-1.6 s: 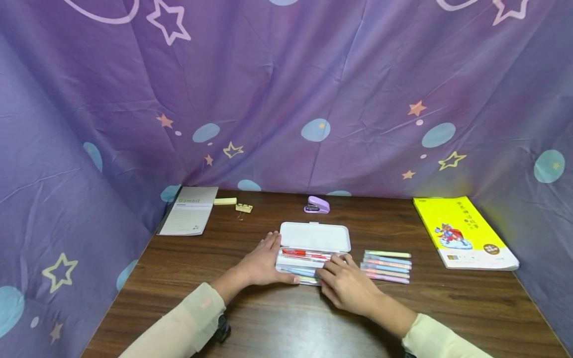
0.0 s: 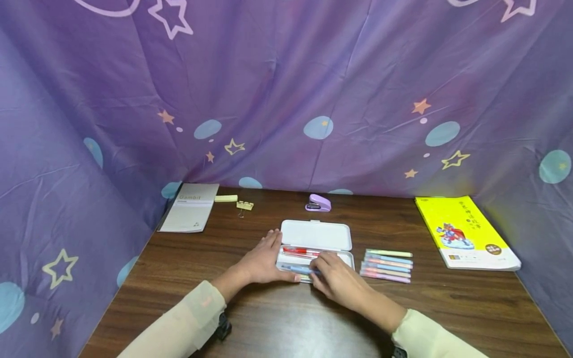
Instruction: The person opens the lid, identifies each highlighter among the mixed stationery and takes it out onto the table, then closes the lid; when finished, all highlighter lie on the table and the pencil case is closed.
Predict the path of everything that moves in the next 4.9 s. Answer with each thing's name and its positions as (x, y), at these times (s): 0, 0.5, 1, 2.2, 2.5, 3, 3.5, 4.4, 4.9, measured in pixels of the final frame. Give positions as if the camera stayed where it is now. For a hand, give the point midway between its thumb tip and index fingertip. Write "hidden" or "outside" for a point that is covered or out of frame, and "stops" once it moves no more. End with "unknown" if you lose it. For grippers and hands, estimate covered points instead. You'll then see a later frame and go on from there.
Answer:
blue highlighter: (303, 270) (298, 267) (298, 267) (345, 261) (365, 271) (379, 280) (379, 281) (382, 281) (384, 282)
right hand: (318, 269) (305, 266) (307, 265) (355, 261) (372, 270) (383, 277) (385, 277) (347, 262) (324, 276)

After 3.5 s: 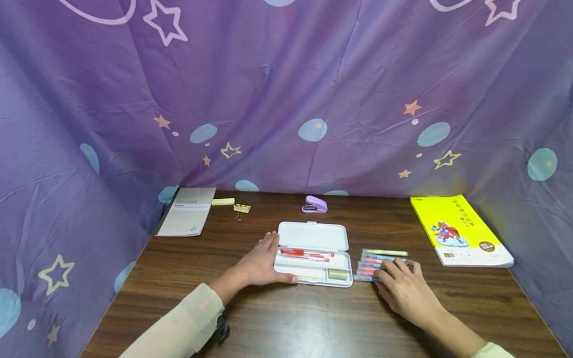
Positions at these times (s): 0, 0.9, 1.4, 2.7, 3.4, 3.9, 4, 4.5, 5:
yellow highlighter: (306, 277) (306, 277) (306, 277) (300, 271) (301, 268) (332, 264) (341, 264) (375, 277) (379, 283)
right hand: (381, 276) (344, 262) (322, 277) (312, 273) (315, 266) (345, 262) (353, 263) (388, 278) (393, 284)

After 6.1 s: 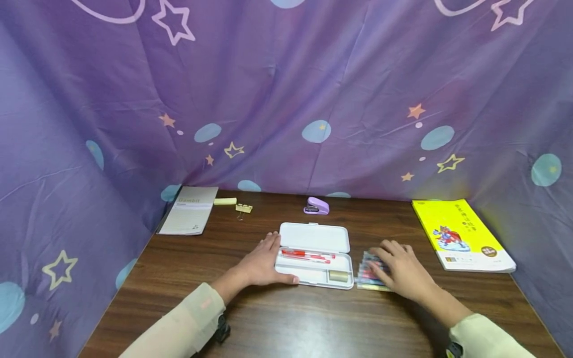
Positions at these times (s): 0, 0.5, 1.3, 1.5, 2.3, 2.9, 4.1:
right hand: (374, 258) (349, 231) (346, 233) (344, 233) (341, 237) (339, 244) (334, 242)

